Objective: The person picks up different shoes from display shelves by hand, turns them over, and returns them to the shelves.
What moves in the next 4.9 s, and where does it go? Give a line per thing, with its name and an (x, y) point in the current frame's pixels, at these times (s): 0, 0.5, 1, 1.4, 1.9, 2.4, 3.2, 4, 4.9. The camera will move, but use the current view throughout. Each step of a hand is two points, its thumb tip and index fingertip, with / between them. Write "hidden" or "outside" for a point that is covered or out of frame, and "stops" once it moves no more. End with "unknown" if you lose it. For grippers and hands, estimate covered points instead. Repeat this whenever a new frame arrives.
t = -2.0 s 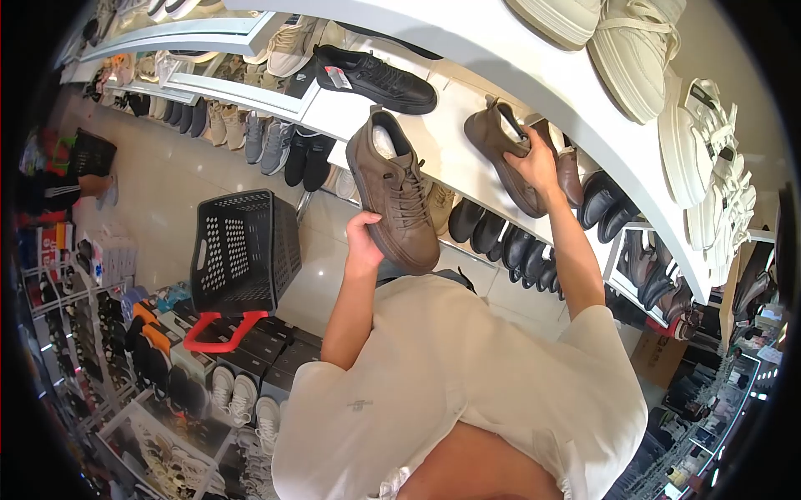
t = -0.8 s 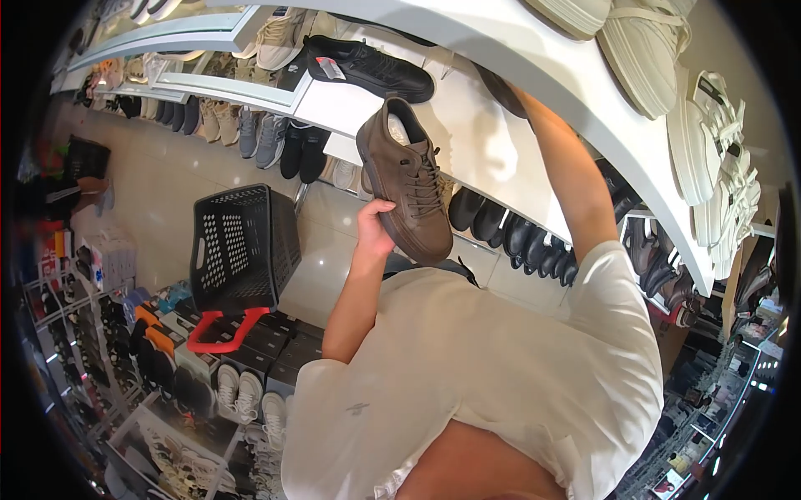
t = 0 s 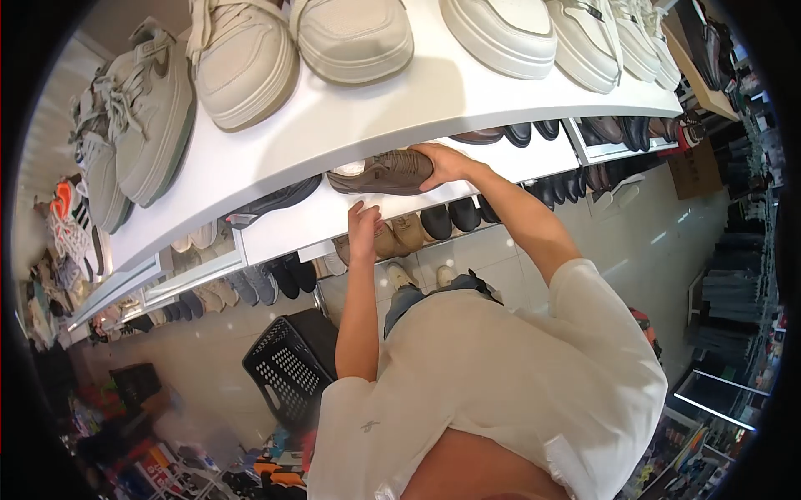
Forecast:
black leather shoe with white stuffing: hidden hidden hidden (630, 117) (630, 117) (630, 117) (630, 109) (653, 135) (659, 154)
black slip-on shoe with white stuffing: hidden hidden hidden (645, 123) (645, 123) (645, 123) (646, 115) (669, 137) (677, 144)
left hand: (373, 209)/(366, 202) (389, 207)/(382, 198) (422, 257)/(421, 256) (469, 270)/(467, 270) (576, 289)/(570, 289) (643, 200)/(624, 185) (646, 131)/(631, 116) (666, 149)/(655, 137) (678, 179)/(664, 165)
right hand: (423, 183)/(411, 144) (426, 174)/(432, 136) (518, 271)/(531, 265) (528, 362)/(528, 371) (553, 371)/(548, 373) (633, 258)/(630, 260) (648, 130)/(647, 116) (673, 155)/(666, 135) (683, 171)/(675, 144)

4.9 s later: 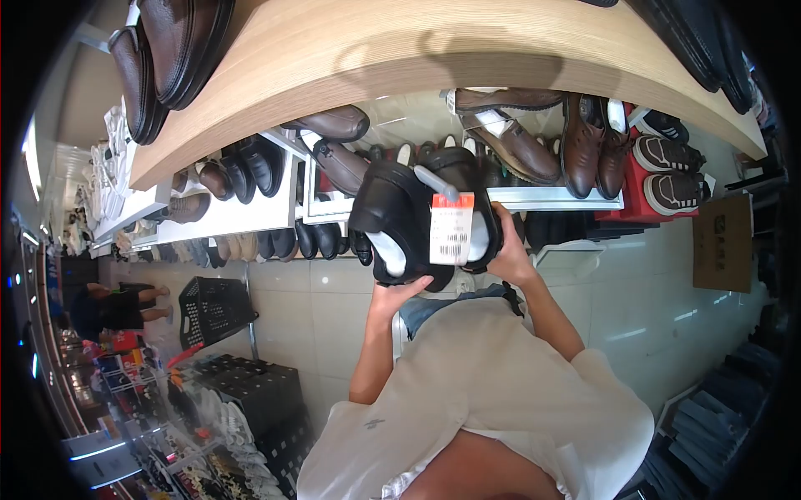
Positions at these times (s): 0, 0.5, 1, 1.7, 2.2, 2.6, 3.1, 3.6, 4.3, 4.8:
black leather shoe with white stuffing: (397, 225) (417, 276) (405, 232) (405, 230) (405, 160) (400, 159) (400, 167) (394, 147) stops
black slip-on shoe with white stuffing: (463, 206) (489, 241) (459, 228) (457, 231) (474, 218) (456, 185) (440, 164) (439, 148) stops
left hand: (430, 279)/(408, 246) (423, 274)/(399, 233) (405, 235)/(396, 223) (381, 221)/(414, 217) (423, 171)/(383, 157) (418, 163)/(374, 151) (413, 161)/(372, 151) (419, 175)/(373, 161) stops
right hand: (467, 267)/(486, 206) (484, 232)/(486, 195) (465, 245)/(472, 217) (464, 240)/(465, 230) (472, 237)/(494, 214) (452, 207)/(478, 179) (433, 163)/(456, 141) (441, 168)/(467, 155) stops

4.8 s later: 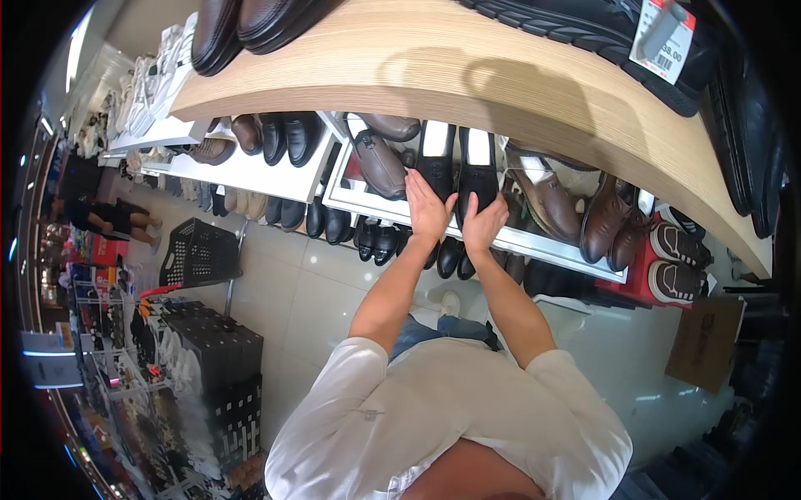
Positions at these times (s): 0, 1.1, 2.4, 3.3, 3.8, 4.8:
black loafer with strap: (300, 136) (300, 136) (288, 143) (262, 174) (259, 182) (246, 221)
left hand: (455, 195)/(412, 171) (338, 395)/(342, 399) (258, 206)/(259, 204) (245, 185)/(264, 174) (262, 218)/(259, 191) (263, 193)/(273, 204)
right hand: (472, 195)/(500, 192) (432, 258)/(460, 248) (279, 141)/(312, 119) (257, 206)/(285, 178) (277, 224)/(287, 189) (209, 246)/(263, 225)

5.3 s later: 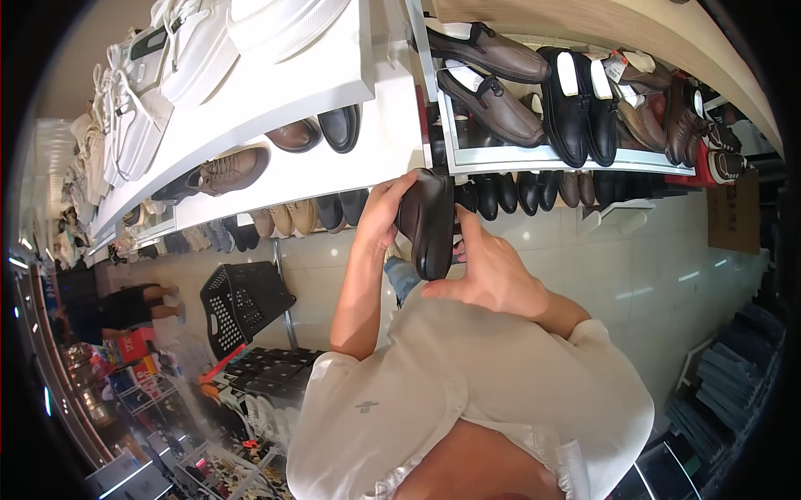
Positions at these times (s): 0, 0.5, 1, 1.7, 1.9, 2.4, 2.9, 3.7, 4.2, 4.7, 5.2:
black loafer with strap: (428, 222) (416, 184) (427, 184) (432, 157) (431, 158) (430, 181) (425, 175) (406, 153) (370, 94) (361, 100) (361, 110)
left hand: (410, 170)/(422, 178) (425, 176)/(411, 178) (437, 202)/(418, 168) (445, 197)/(435, 180) (446, 205)/(449, 196) (447, 185)/(427, 161) (447, 177)/(434, 159) (400, 187)/(374, 169) (365, 244)/(346, 237) (336, 253)/(320, 250) (289, 255)/(287, 255)
right hand: (424, 294)/(460, 208) (461, 225)/(449, 200) (475, 204)/(452, 206) (483, 201)/(461, 188) (484, 204)/(460, 191) (476, 201)/(444, 204) (468, 199)/(438, 207) (427, 205)/(423, 191) (380, 120)/(378, 117) (372, 120)/(396, 137) (376, 144)/(391, 145)

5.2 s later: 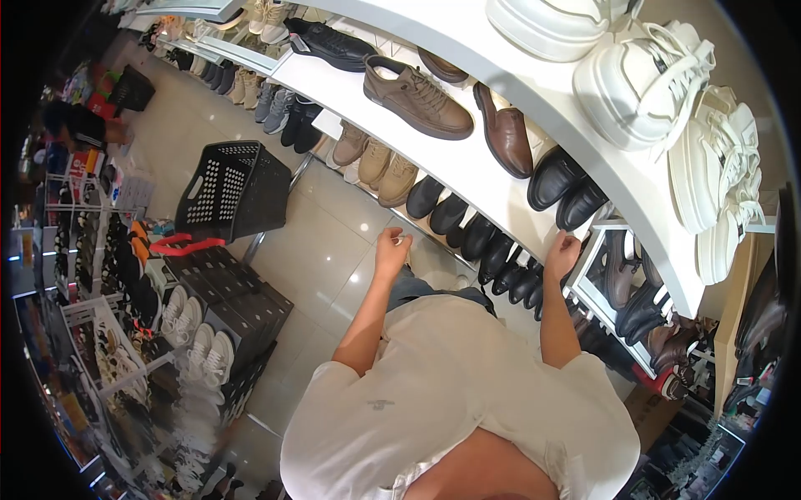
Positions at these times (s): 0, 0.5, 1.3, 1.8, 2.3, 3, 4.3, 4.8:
brown lace-up sneaker: (417, 100) (417, 100) (417, 100) (413, 97) (413, 107) (269, 146) (302, 146) (304, 123)
left hand: (409, 234)/(399, 228) (351, 250)/(347, 254) (318, 264)/(314, 265) (291, 173)/(294, 173) (291, 153)/(296, 155) (236, 108)/(262, 125) (265, 107)/(288, 120) (263, 106)/(281, 95)
right hand: (562, 231)/(564, 239) (551, 236)/(560, 240) (528, 245)/(552, 243) (400, 103)/(429, 77) (384, 110)/(400, 85) (259, 72)/(293, 51) (320, 67)/(333, 68) (303, 99)/(306, 100)

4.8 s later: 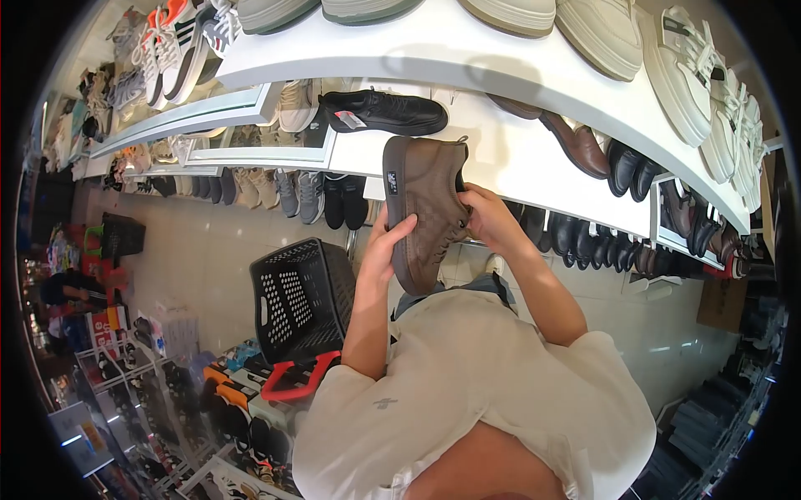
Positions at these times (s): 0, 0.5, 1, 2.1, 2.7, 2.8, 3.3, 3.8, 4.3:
brown lace-up sneaker: (423, 210) (418, 207) (426, 205) (449, 204) (438, 218) stops
left hand: (412, 216)/(408, 193) (406, 212)/(404, 186) (418, 221)/(403, 186) (443, 237)/(396, 179) (429, 229)/(398, 203) (425, 230)/(399, 207) (423, 231)/(401, 213) (423, 231)/(404, 213) (425, 230)/(401, 205)
right hand: (460, 193)/(445, 190) (463, 200)/(457, 181) (442, 211)/(455, 181) (465, 225)/(472, 181) (484, 267)/(468, 200) (489, 269)/(466, 203) (492, 272)/(462, 208) (492, 274)/(465, 210) (488, 267)/(464, 205)

